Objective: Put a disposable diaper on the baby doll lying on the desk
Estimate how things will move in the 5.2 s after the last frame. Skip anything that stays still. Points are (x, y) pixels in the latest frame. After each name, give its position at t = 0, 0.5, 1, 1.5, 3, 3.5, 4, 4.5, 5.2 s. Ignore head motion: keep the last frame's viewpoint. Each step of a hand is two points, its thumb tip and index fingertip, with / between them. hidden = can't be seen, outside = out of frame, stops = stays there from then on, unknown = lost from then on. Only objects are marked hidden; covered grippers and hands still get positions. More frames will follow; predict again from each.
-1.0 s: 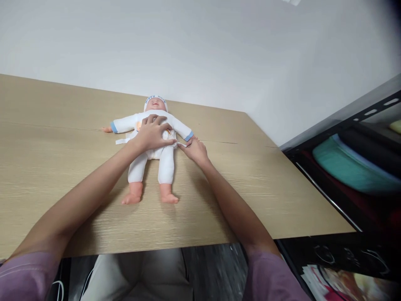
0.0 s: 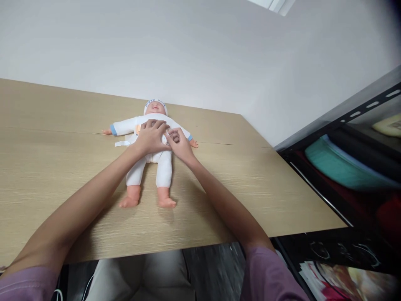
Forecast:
left hand: (170, 146)/(170, 128) (149, 134)/(147, 116) (126, 145)/(120, 143) unknown
right hand: (165, 134)/(167, 134) (167, 147)/(162, 132) (164, 136)/(161, 131) (139, 133)/(137, 126) (155, 135)/(151, 131) (158, 161)/(160, 161) (156, 162)/(156, 159) (151, 164)/(158, 158) (159, 157)/(161, 159)

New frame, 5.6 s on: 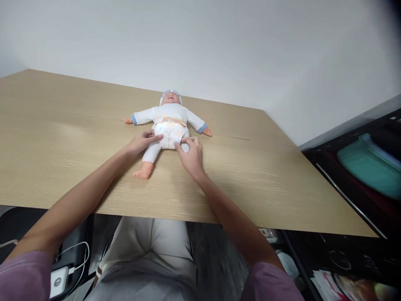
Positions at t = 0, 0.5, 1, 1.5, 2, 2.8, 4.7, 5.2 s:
baby doll in white outfit: (170, 123) (170, 123) (171, 123) (186, 130) outside outside outside outside
white disposable diaper: (170, 135) (167, 132) (167, 132) (193, 143) outside outside hidden hidden
left hand: (165, 136)/(160, 138) (153, 125)/(151, 135) (156, 119)/(150, 110) (163, 127)/(151, 123) outside outside/(187, 294) outside outside
right hand: (176, 142)/(178, 143) (192, 132)/(193, 129) (190, 126)/(194, 122) unknown

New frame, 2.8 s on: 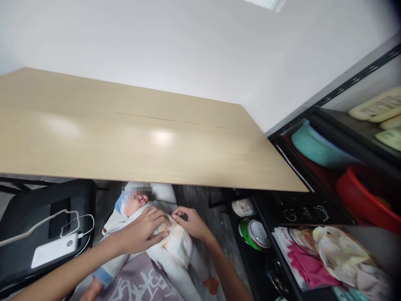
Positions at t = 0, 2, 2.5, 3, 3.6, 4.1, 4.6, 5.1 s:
baby doll in white outfit: (154, 234) (141, 227) (134, 227) (140, 237) (138, 242) (135, 247) (150, 252) (168, 181)
white disposable diaper: (174, 244) hidden hidden hidden (169, 234) stops
left hand: (167, 234)/(171, 227) (176, 241)/(185, 226) (166, 235)/(175, 222) (174, 265)/(182, 242) (156, 284)/(169, 260) (108, 257)/(103, 239) (116, 245)/(111, 224) (138, 167)/(132, 157)

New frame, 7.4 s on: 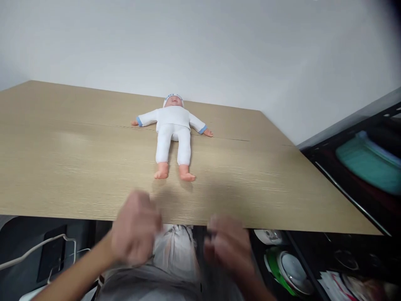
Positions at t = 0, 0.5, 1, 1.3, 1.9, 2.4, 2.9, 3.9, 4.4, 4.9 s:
baby doll in white outfit: (174, 125) (174, 125) (174, 125) (174, 125) (174, 125) (174, 125) (175, 126) (167, 114) (171, 118) (172, 125)
white disposable diaper: (175, 251) (175, 253) outside (174, 280) (173, 251) (172, 230) (171, 218) (173, 171) (173, 154) (172, 155)
left hand: (159, 216)/(166, 211) (178, 232)/(176, 234) outside/(175, 295) (170, 289)/(169, 246) (167, 275)/(166, 252) (157, 169)/(176, 158) (181, 165)/(191, 165) (195, 129)/(195, 118) (190, 140)/(194, 127) (159, 152)/(164, 145)

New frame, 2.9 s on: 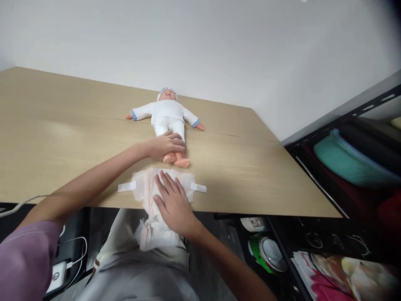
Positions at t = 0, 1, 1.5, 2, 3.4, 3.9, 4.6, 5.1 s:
baby doll in white outfit: (168, 120) (161, 108) (164, 112) (165, 119) (164, 127) stops
white disposable diaper: (162, 206) (165, 163) (166, 148) (164, 147) (166, 140) (168, 122) (165, 136) (166, 141)
left hand: (173, 157)/(183, 158) (185, 122)/(185, 112) (181, 132)/(185, 121) (152, 145)/(157, 138) (155, 141)/(156, 142) (166, 104)/(159, 110) (155, 116)/(150, 126) (181, 129)/(179, 127)

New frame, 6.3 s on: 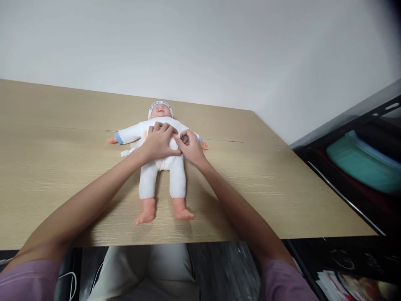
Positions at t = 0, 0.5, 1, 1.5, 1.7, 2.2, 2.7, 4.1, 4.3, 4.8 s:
left hand: (178, 151)/(177, 136) (181, 150)/(175, 135) (179, 149)/(175, 132) (134, 149)/(129, 147) (135, 153)/(127, 154) (147, 135)/(141, 144) (151, 132)/(146, 133) (162, 169)/(151, 169) (160, 166)/(155, 167) (159, 167)/(154, 167)
right hand: (175, 136)/(179, 139) (183, 147)/(176, 137) (181, 149)/(174, 138) (180, 151)/(172, 138) (170, 142)/(165, 135) (144, 146)/(144, 129) (150, 134)/(147, 126) (166, 169)/(168, 169) (166, 170)/(166, 166) (165, 171)/(167, 166)

